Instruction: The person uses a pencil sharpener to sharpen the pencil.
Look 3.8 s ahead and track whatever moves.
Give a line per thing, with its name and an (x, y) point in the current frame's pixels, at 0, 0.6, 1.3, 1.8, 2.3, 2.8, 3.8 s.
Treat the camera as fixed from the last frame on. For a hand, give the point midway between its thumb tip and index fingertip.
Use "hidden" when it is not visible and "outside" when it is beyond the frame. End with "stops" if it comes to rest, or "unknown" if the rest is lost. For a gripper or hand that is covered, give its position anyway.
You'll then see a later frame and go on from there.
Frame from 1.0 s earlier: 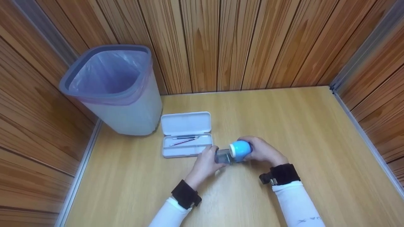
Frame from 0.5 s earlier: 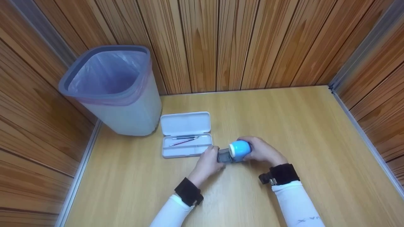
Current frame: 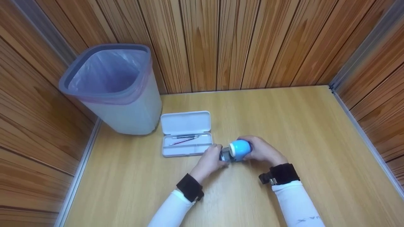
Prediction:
blue pencil sharpener: (241, 149) (240, 150) (240, 150) (240, 150) (241, 150) (240, 149) (234, 137)
left hand: (229, 158) (231, 158) (233, 152) (235, 150) (237, 149) (237, 149) (232, 136)
right hand: (242, 150) (242, 151) (242, 150) (241, 151) (241, 150) (240, 151) (235, 139)

